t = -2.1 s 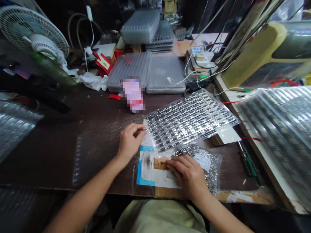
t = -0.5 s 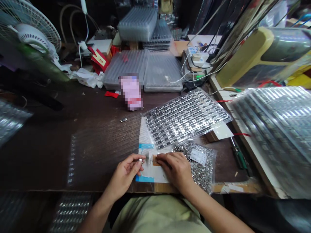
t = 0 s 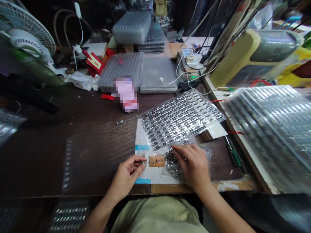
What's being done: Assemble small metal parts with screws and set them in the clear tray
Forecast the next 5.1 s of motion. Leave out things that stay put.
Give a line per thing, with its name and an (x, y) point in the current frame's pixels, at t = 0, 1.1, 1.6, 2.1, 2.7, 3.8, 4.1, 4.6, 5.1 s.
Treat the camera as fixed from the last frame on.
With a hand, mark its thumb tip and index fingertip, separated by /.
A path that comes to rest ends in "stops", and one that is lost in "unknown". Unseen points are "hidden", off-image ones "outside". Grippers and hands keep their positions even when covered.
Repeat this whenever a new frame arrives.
small metal part: (142, 162) (157, 161) (142, 157) (159, 159) (164, 159) (164, 158) (164, 158) (123, 119) (122, 122)
left hand: (145, 164)/(146, 160) (156, 162)/(160, 159) (143, 158)/(145, 155) (159, 160)/(161, 156) (164, 163)/(167, 161) (162, 161)/(165, 158) (160, 155)/(163, 154) (123, 120)/(125, 119) (150, 112)/(149, 113)
right hand: (173, 152)/(170, 148) (172, 158)/(169, 157) (158, 159)/(156, 155) (168, 156)/(170, 159) (174, 157)/(170, 157) (171, 157)/(170, 157) (169, 157)/(168, 157) (158, 159)/(156, 159) (161, 159)/(158, 156)

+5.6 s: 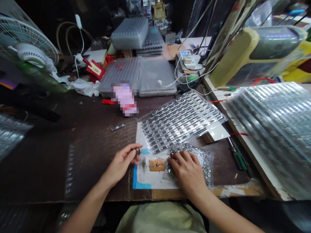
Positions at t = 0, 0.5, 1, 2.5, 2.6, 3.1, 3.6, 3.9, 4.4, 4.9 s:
small metal part: (138, 151) (153, 167) (155, 166) (162, 164) (162, 164) (133, 127) (129, 123) (128, 124) (125, 126) (125, 126)
small metal part: hidden hidden hidden hidden hidden hidden hidden (144, 121) (147, 163) (156, 167)
left hand: (137, 150)/(141, 147) (154, 166)/(156, 163) (156, 166)/(158, 164) (162, 166)/(165, 162) (162, 166)/(165, 162) (136, 129)/(137, 128) (137, 122)/(138, 122) (144, 121)/(144, 122) (149, 164)/(151, 161) (156, 166)/(158, 164)
right hand: (170, 161)/(170, 162) (169, 161)/(170, 164) (174, 160)/(170, 160) (175, 162)/(173, 164) (174, 162)/(171, 162) (158, 164)/(159, 166) (156, 165)/(154, 162) (174, 160)/(172, 159) (169, 164)/(170, 166) (174, 164)/(171, 165)

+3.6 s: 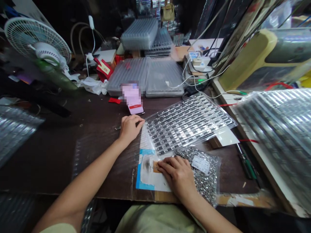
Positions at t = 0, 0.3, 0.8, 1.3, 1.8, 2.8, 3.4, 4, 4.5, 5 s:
small metal part: hidden (150, 122) (151, 164) (160, 168) (152, 163) (168, 167) (147, 132) (138, 126) (135, 124) (135, 124)
small metal part: hidden hidden hidden hidden hidden hidden hidden hidden (144, 139) (155, 166)
left hand: (143, 122)/(144, 122) (150, 122)/(150, 122) (154, 165)/(156, 162) (161, 168)/(163, 166) (153, 163)/(154, 161) (167, 168)/(170, 166) (148, 133)/(149, 132) (144, 124)/(145, 123) (143, 139)/(147, 135) (157, 167)/(160, 165)
right hand: (161, 166)/(158, 163) (180, 163)/(177, 162) (174, 166)/(175, 169) (180, 167)/(176, 168) (161, 167)/(160, 167) (181, 164)/(176, 162) (172, 167)/(168, 167) (162, 167)/(159, 167) (182, 160)/(179, 158) (177, 162)/(176, 165)

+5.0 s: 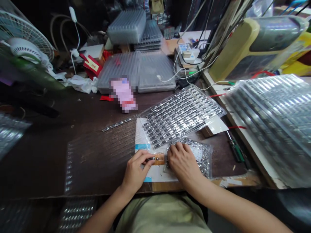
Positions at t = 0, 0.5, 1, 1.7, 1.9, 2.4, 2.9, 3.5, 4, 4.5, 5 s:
small metal part: (151, 159) (156, 160) (147, 155) (150, 155) (157, 154) (163, 158) (131, 117) hidden hidden hidden (127, 121)
small metal part: hidden hidden hidden hidden hidden hidden hidden hidden (141, 125) (138, 127) (151, 159)
left hand: (153, 160)/(156, 157) (157, 160)/(158, 158) (149, 156)/(150, 154) (151, 155)/(153, 153) (158, 156)/(160, 153) (163, 159)/(165, 158) (138, 116)/(138, 116) (140, 122)/(140, 122) (140, 126)/(141, 126) (138, 125)/(139, 124) (153, 161)/(156, 158)
right hand: (172, 153)/(171, 156) (173, 155)/(171, 156) (156, 159)/(155, 158) (171, 157)/(172, 159) (172, 156)/(172, 160) (173, 156)/(170, 155) (173, 157)/(167, 155) (165, 157)/(164, 158) (156, 159)/(154, 158) (176, 152)/(175, 153) (170, 151)/(170, 153)

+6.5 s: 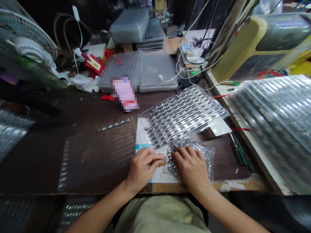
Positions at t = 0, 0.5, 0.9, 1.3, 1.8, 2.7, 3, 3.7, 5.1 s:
small metal part: (161, 159) (164, 158) (139, 123) (126, 118) (123, 120) (114, 126) stops
small metal part: hidden hidden hidden hidden hidden (142, 156) (148, 159) (156, 162) (165, 160)
left hand: (159, 159)/(161, 156) (164, 160)/(166, 160) (142, 127)/(143, 126) (129, 118)/(130, 117) (134, 124)/(135, 123) (144, 158)/(146, 154) (152, 159)/(154, 156) (157, 160)/(160, 158) (163, 161)/(166, 158)
right hand: (174, 156)/(176, 159) (176, 155)/(172, 152) (176, 157)/(167, 153) (168, 159)/(166, 161) (158, 159)/(158, 160) (171, 157)/(171, 151) (173, 157)/(172, 158) (170, 157)/(168, 158) (173, 158)/(170, 157)

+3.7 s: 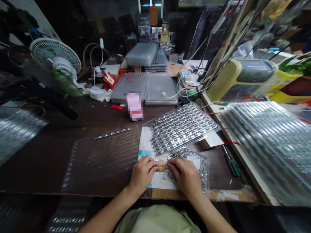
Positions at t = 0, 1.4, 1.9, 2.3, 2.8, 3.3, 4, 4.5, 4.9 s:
small metal part: (158, 165) (166, 165) (149, 139) (129, 128) stops
small metal part: hidden hidden hidden hidden (153, 124) (147, 152) (155, 166) (160, 166) (150, 160)
left hand: (158, 166)/(161, 164) (164, 167)/(166, 164) (149, 140)/(150, 139) (132, 127)/(133, 127) (155, 124)/(154, 124) (146, 151)/(149, 150) (154, 167)/(157, 163) (158, 166)/(162, 164) (151, 160)/(153, 158)
right hand: (170, 162)/(169, 163) (173, 164)/(170, 163) (172, 165)/(169, 163) (158, 165)/(157, 166) (157, 166)/(155, 164) (169, 164)/(168, 162) (172, 164)/(168, 162) (170, 164)/(168, 165) (157, 165)/(155, 164)

